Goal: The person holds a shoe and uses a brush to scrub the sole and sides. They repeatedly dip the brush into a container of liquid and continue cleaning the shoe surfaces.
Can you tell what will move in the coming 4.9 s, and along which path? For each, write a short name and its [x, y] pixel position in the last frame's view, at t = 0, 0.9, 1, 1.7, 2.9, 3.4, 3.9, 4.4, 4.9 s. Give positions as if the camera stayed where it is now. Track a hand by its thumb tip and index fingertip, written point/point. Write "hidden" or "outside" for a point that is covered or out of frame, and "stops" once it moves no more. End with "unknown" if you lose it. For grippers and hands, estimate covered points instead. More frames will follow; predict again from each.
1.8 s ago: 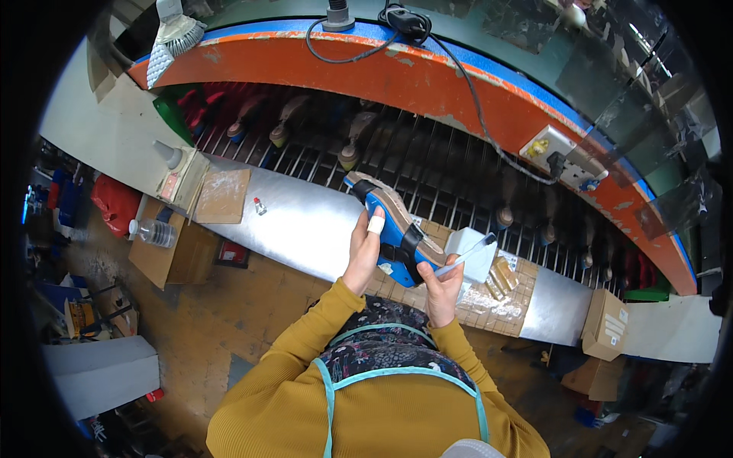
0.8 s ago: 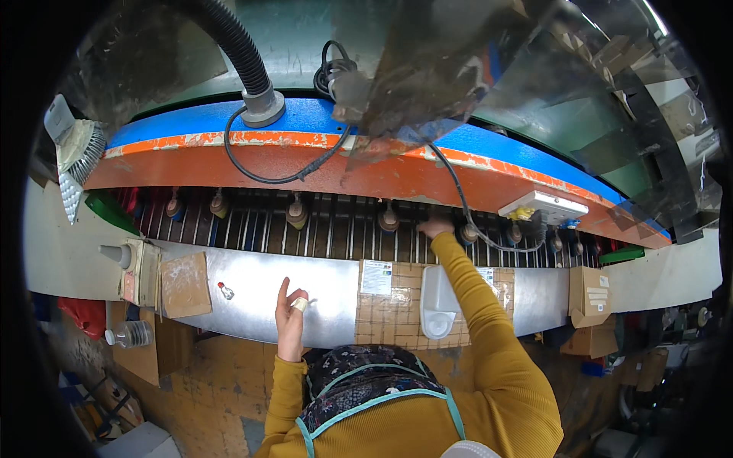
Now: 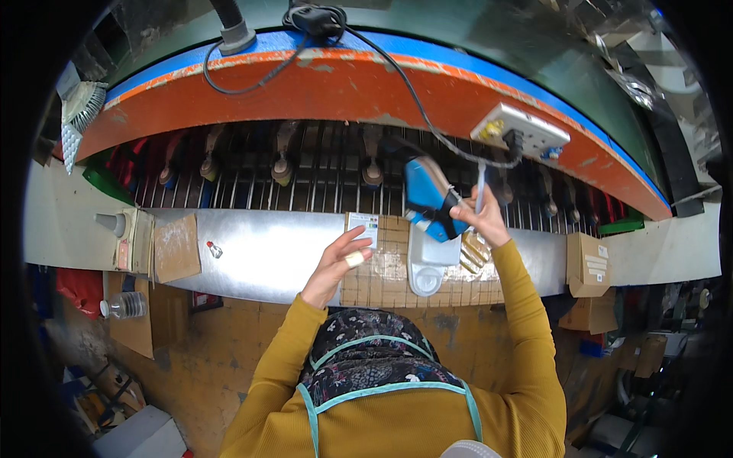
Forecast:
black-strapped sandal on blue last: [433, 198] [361, 321] [362, 319] [283, 302] [350, 309] [410, 292] [412, 309] [406, 310] [405, 310]
pale blue toothbrush with black bristles: [480, 191] [422, 284] [423, 283] [452, 291] [444, 290] [463, 307] [467, 262] [462, 270] [459, 286]
left hand: [366, 254]/[365, 229] [374, 349]/[372, 298] [374, 346]/[373, 297] [291, 383]/[225, 270] [368, 307]/[330, 294] [434, 294]/[409, 287] [425, 314]/[417, 311] [412, 303]/[410, 304] [417, 311]/[411, 302]
right hand: [452, 212]/[470, 195] [407, 318]/[416, 304] [408, 314]/[418, 302] [447, 290]/[450, 289] [446, 293]/[445, 293] [464, 315]/[474, 307] [468, 274]/[477, 262] [469, 276]/[474, 266] [463, 293]/[470, 280]

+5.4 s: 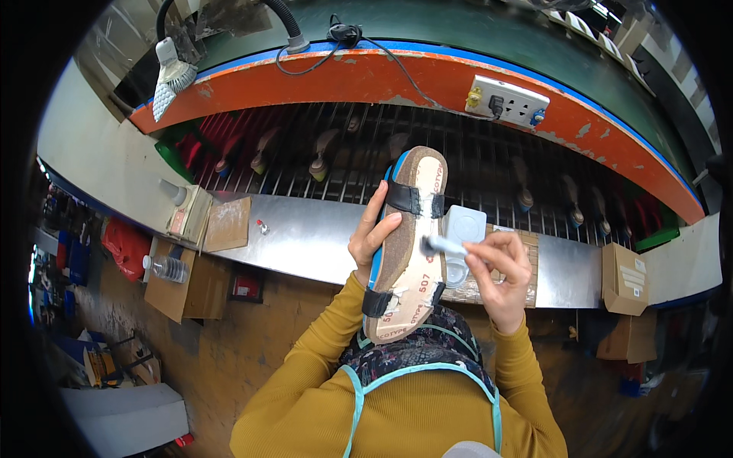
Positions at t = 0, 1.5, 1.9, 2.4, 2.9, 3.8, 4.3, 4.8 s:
black-strapped sandal on blue last: [407, 244] [404, 229] [413, 221] [414, 216] [416, 213] [400, 215] [395, 204] [390, 205]
pale blue toothbrush with black bristles: [456, 248] [444, 258] [445, 264] [446, 262] [461, 259] [445, 239] stops
left hand: [419, 240]/[400, 214] [417, 224]/[400, 202] [420, 213]/[407, 188] [421, 206]/[406, 179] [422, 206]/[405, 172] [402, 204]/[390, 174] [400, 193]/[380, 162] [392, 195]/[375, 165]
right hand: [465, 257]/[467, 242] [444, 267]/[452, 252] [448, 271]/[457, 258] [453, 267]/[458, 253] [465, 266]/[464, 254] [450, 250]/[454, 233] [454, 256]/[454, 245] [449, 259]/[455, 244]

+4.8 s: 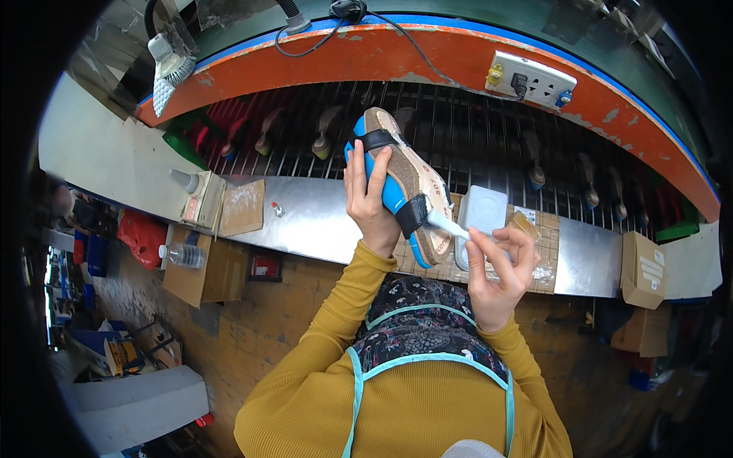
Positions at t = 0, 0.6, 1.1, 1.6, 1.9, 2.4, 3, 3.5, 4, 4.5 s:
black-strapped sandal on blue last: [404, 189] [404, 191] [405, 196] [406, 201] [411, 209] [415, 218] [397, 208] [399, 207] [365, 201] [345, 239]
pale blue toothbrush with black bristles: [460, 232] [448, 250] [449, 242] [436, 250] [439, 256] [445, 262] [433, 273] [419, 268] [492, 270] [488, 263]
left hand: [407, 177]/[387, 147] [390, 177]/[380, 149] [416, 192]/[398, 159] [409, 195]/[403, 155] [413, 193]/[417, 162] [428, 215]/[426, 171] [416, 203]/[394, 168] [411, 204]/[387, 167] [398, 220]/[374, 185] [294, 222]/[374, 199]
right hand: [466, 247]/[472, 232] [452, 259]/[459, 247] [453, 250]/[461, 234] [447, 259]/[450, 244] [450, 264]/[451, 250] [447, 266]/[454, 256] [441, 278]/[444, 265] [429, 274]/[428, 258] [495, 273]/[495, 271] [489, 264]/[490, 263]

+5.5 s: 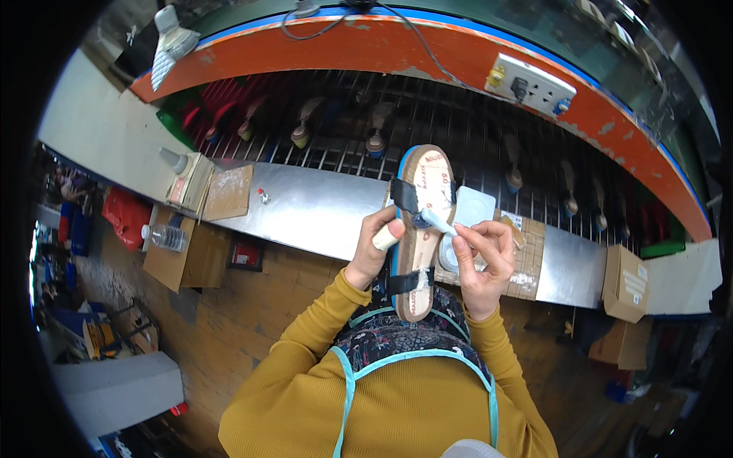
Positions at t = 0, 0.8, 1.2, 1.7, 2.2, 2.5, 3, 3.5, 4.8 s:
black-strapped sandal on blue last: [418, 232] [410, 231] [407, 225] [405, 227] [405, 222] [403, 216] [406, 198] [408, 195] [383, 186]
pale blue toothbrush with black bristles: [447, 228] [440, 199] [451, 186] [441, 193] [442, 195] [438, 199] [437, 208] [453, 180] [424, 229]
left hand: [396, 222]/[416, 217] [395, 224]/[406, 215] [384, 194]/[411, 205] [391, 193]/[413, 202] [390, 187]/[413, 199] [385, 175]/[413, 188] [387, 155]/[414, 165] [381, 150]/[413, 161] [357, 157]/[382, 159]
right hand: [452, 240]/[459, 225] [445, 210]/[451, 195] [451, 199]/[454, 186] [448, 207]/[453, 193] [446, 204]/[451, 190] [445, 208]/[447, 196] [444, 217]/[447, 203] [456, 195]/[460, 182] [430, 237]/[431, 223]

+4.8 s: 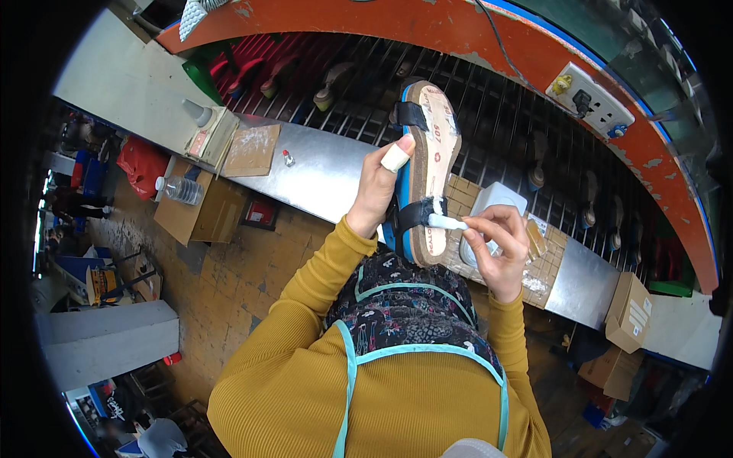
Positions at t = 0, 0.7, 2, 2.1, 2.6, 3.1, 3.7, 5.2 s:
black-strapped sandal on blue last: [424, 172] [396, 159] [413, 172] [413, 176] [422, 181] [424, 183] [428, 189] [430, 170]
pale blue toothbrush with black bristles: [458, 224] [450, 226] [446, 232] [433, 257] [443, 247] [446, 260] [460, 219] [500, 196]
left hand: [402, 137]/[425, 142] [377, 141]/[392, 133] [385, 116]/[422, 123] [386, 121]/[425, 128] [393, 129]/[431, 135] [398, 132]/[436, 141] [413, 150]/[435, 162] [383, 150]/[408, 156]
right hand: [463, 234]/[466, 220] [460, 239]/[462, 227] [450, 249]/[454, 237] [443, 261]/[445, 251] [446, 255]/[451, 243] [454, 263]/[458, 252] [464, 234]/[473, 221] [451, 203]/[480, 199]

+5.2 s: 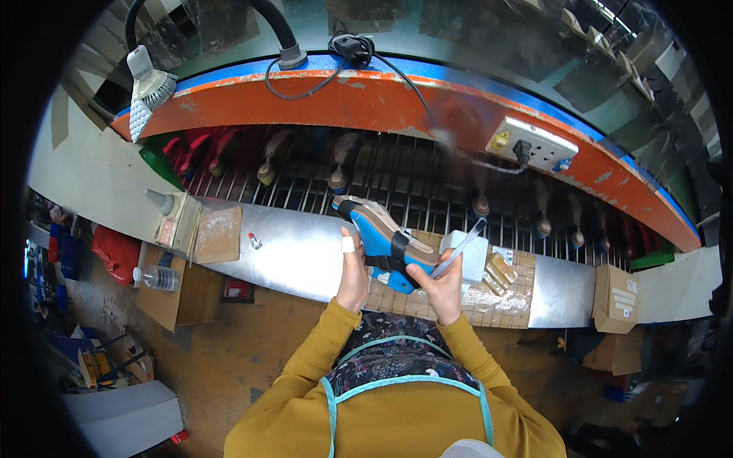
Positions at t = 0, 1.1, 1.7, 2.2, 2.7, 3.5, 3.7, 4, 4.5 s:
black-strapped sandal on blue last: [387, 243] [419, 187] stops
black-strapped sandal on blue last: [481, 197] hidden [472, 202] [373, 293] [396, 313] [384, 291] [359, 275] [327, 274] [332, 298]
pale blue toothbrush with black bristles: [458, 248] hidden hidden [435, 284] [454, 268] [480, 300] [479, 311] [473, 301] [472, 303]
left hand: [341, 228]/[365, 224] [312, 223]/[322, 214] [357, 231]/[368, 224] [348, 280]/[363, 266] [377, 286]/[399, 277] [331, 282]/[352, 256] [296, 323]/[303, 236] [300, 332]/[263, 230] [329, 337]/[269, 236]
right hand: [413, 266]/[440, 255] [462, 205]/[478, 192] [480, 196]/[494, 186] [411, 319]/[426, 305] [434, 289]/[442, 282] [476, 306]/[477, 304] [479, 313]/[481, 313] [472, 304]/[475, 303] [473, 305]/[475, 305]

